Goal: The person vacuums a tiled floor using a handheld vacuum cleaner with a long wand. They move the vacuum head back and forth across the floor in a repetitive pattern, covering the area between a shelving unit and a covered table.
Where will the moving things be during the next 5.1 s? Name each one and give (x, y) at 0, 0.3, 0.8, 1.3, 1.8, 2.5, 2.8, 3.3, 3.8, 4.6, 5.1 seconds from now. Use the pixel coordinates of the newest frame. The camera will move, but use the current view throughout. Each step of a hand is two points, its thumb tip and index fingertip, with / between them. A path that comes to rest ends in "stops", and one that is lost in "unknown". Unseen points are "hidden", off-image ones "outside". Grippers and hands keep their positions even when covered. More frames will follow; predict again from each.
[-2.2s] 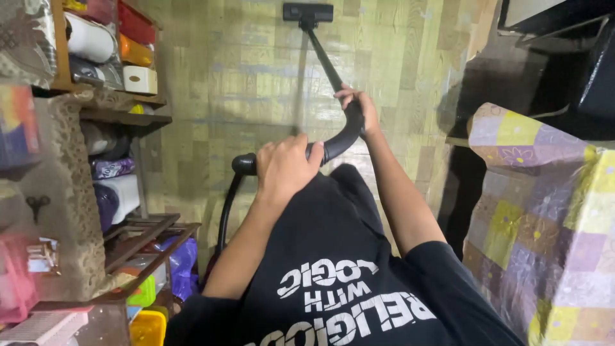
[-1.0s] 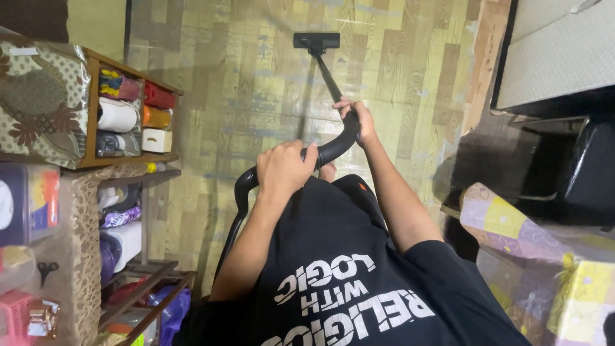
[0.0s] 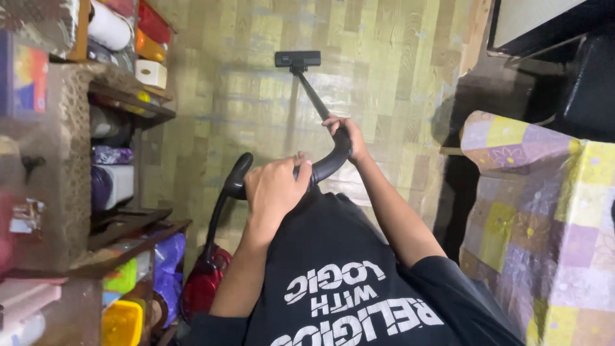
black vacuum wand with floor head and hose: (324, 112) (330, 159) (315, 204) (307, 209) (317, 173) (288, 36) outside outside outside outside (291, 83)
left hand: (307, 163)/(295, 171) (317, 218)/(298, 213) (316, 290)/(290, 286) (292, 283)/(274, 291) (300, 238)/(286, 249) (253, 71)/(244, 91) (249, 9)/(239, 30) outside outside (233, 26)/(228, 51) (249, 132)/(241, 148)
right hand: (335, 127)/(330, 130) (334, 168)/(335, 166) (333, 199)/(328, 210) (317, 209)/(319, 208) (330, 175)/(324, 184) (311, 54)/(298, 70) (309, 15)/(302, 22) outside outside (304, 15)/(284, 22) (313, 96)/(297, 113)

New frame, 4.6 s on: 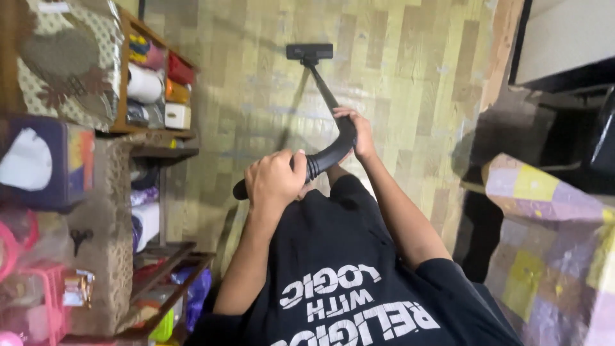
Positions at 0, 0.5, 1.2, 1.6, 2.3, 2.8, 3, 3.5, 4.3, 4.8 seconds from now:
black vacuum wand with floor head and hose: (332, 102) (347, 191) (364, 286) (353, 296) (362, 252) (345, 153) (342, 112) (357, 27) (353, 51) (344, 147)
left hand: (301, 156)/(290, 168) (317, 258)/(303, 262) outside outside (338, 330)/(325, 327) (309, 210)/(300, 216) (306, 165)/(294, 170) (320, 65)/(306, 83) (321, 80)/(304, 96) (313, 199)/(296, 197)
right hand: (353, 112)/(333, 116) (362, 190)/(344, 203) (370, 277)/(355, 289) (361, 283)/(348, 292) (363, 248)/(357, 252) (356, 159)/(343, 168) (356, 124)/(343, 133) (367, 45)/(349, 59) (363, 66)/(349, 76) (345, 149)/(339, 152)

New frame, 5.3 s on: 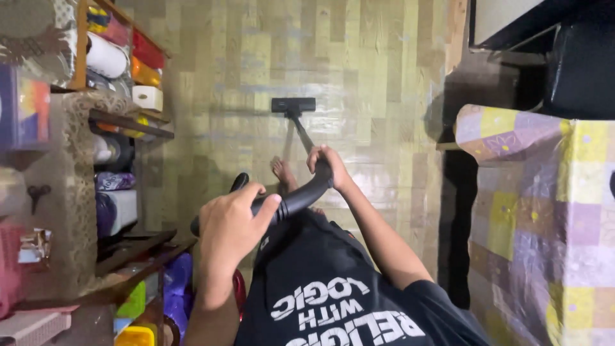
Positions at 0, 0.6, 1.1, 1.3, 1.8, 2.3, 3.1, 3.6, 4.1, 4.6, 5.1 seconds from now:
black vacuum wand with floor head and hose: (308, 144) (308, 178) (312, 165) (307, 150) (287, 87) (299, 20) outside outside (290, 91) (323, 172) (336, 223)
left hand: (276, 198)/(262, 194) (275, 251)/(258, 242) (278, 225)/(258, 245) (280, 205)/(261, 214) (257, 129)/(242, 140) (271, 49)/(257, 66) outside (264, 21)/(251, 45) (247, 122)/(240, 138) (284, 227)/(273, 231) (310, 316)/(294, 292)
right hand: (322, 143)/(310, 171) (314, 183)/(309, 206) (318, 166)/(314, 191) (318, 149)/(309, 170) (302, 110)/(301, 107) (323, 43)/(307, 40) outside (316, 19)/(301, 31) (310, 103)/(297, 117) (332, 179)/(320, 191) (346, 224)/(336, 237)

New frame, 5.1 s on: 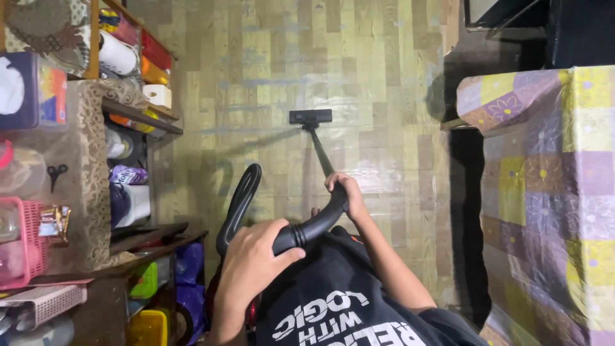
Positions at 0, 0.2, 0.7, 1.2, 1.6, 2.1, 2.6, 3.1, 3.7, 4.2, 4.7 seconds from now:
black vacuum wand with floor head and hose: (328, 168) (328, 171) (326, 151) (311, 86) (301, 41) outside outside outside outside (302, 6) outside
left hand: (303, 251)/(287, 230) (306, 241)/(287, 233) (296, 211)/(280, 208) (277, 127)/(264, 127) (267, 76)/(252, 84) (284, 33)/(270, 42) (287, 4)/(272, 24) (282, 13)/(269, 35) (268, 22)/(251, 48) (286, 41)/(273, 59) (273, 4)/(257, 30)
right hand: (340, 176)/(331, 191) (343, 178)/(334, 193) (337, 159)/(328, 173) (328, 97)/(318, 113) (318, 63)/(308, 72) (322, 14)/(313, 27) (324, 15)/(319, 12) (323, 1)/(312, 19) (314, 21)/(305, 38) (323, 25)/(308, 33) (313, 3)/(300, 15)

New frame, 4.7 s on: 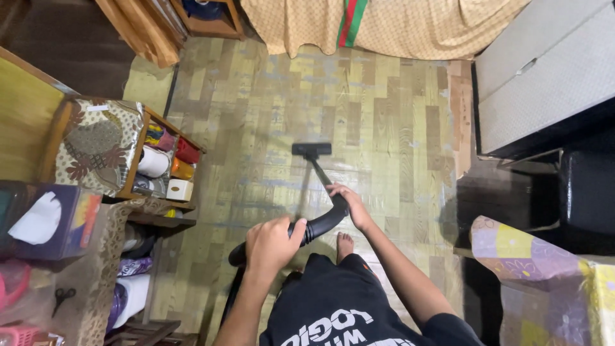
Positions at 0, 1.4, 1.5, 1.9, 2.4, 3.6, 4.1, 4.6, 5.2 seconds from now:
black vacuum wand with floor head and hose: (325, 181) (329, 172) (329, 173) (328, 197) (336, 184) (341, 197) (339, 181) (322, 200) (279, 229)
left hand: (306, 223)/(288, 236) (307, 214)/(296, 220) (308, 214)/(293, 220) (305, 236)/(286, 249) (316, 234)/(302, 239) (317, 257)/(300, 263) (316, 225)/(304, 233) (295, 262)/(280, 275) (248, 304)/(235, 300)
right hand: (341, 188)/(328, 195) (340, 181)/(328, 179) (342, 180)/(330, 181) (342, 202)/(334, 220) (351, 192)/(335, 198) (354, 207)/(338, 214) (354, 191)/(338, 189) (337, 208)/(324, 225) (299, 232)/(291, 245)

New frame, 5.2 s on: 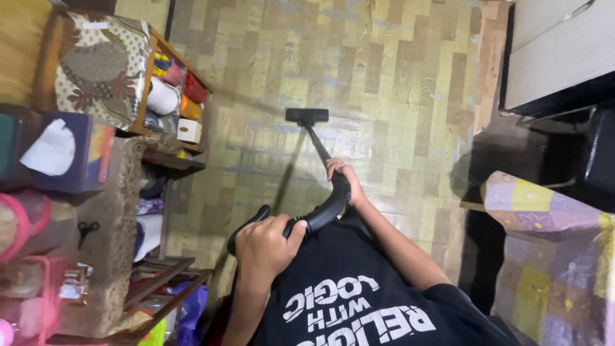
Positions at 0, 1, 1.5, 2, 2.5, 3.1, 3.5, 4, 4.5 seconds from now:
black vacuum wand with floor head and hose: (325, 157) (328, 56) (331, 31) (325, 104) (332, 186) (369, 281) (375, 280) (366, 224) (364, 150)
left hand: (304, 224)/(286, 222) (294, 101)/(284, 112) (299, 71)/(289, 85) (286, 147)/(280, 162) (292, 245)/(284, 243) outside outside (342, 291)/(328, 288) (335, 199)/(318, 202)
right hand: (337, 165)/(328, 177) (334, 77)/(320, 79) (338, 54)/(324, 54) (338, 118)/(323, 118) (342, 190)/(327, 204) (367, 282)/(353, 294) (379, 279)/(363, 297) (379, 230)/(360, 242) (371, 164)/(361, 169)

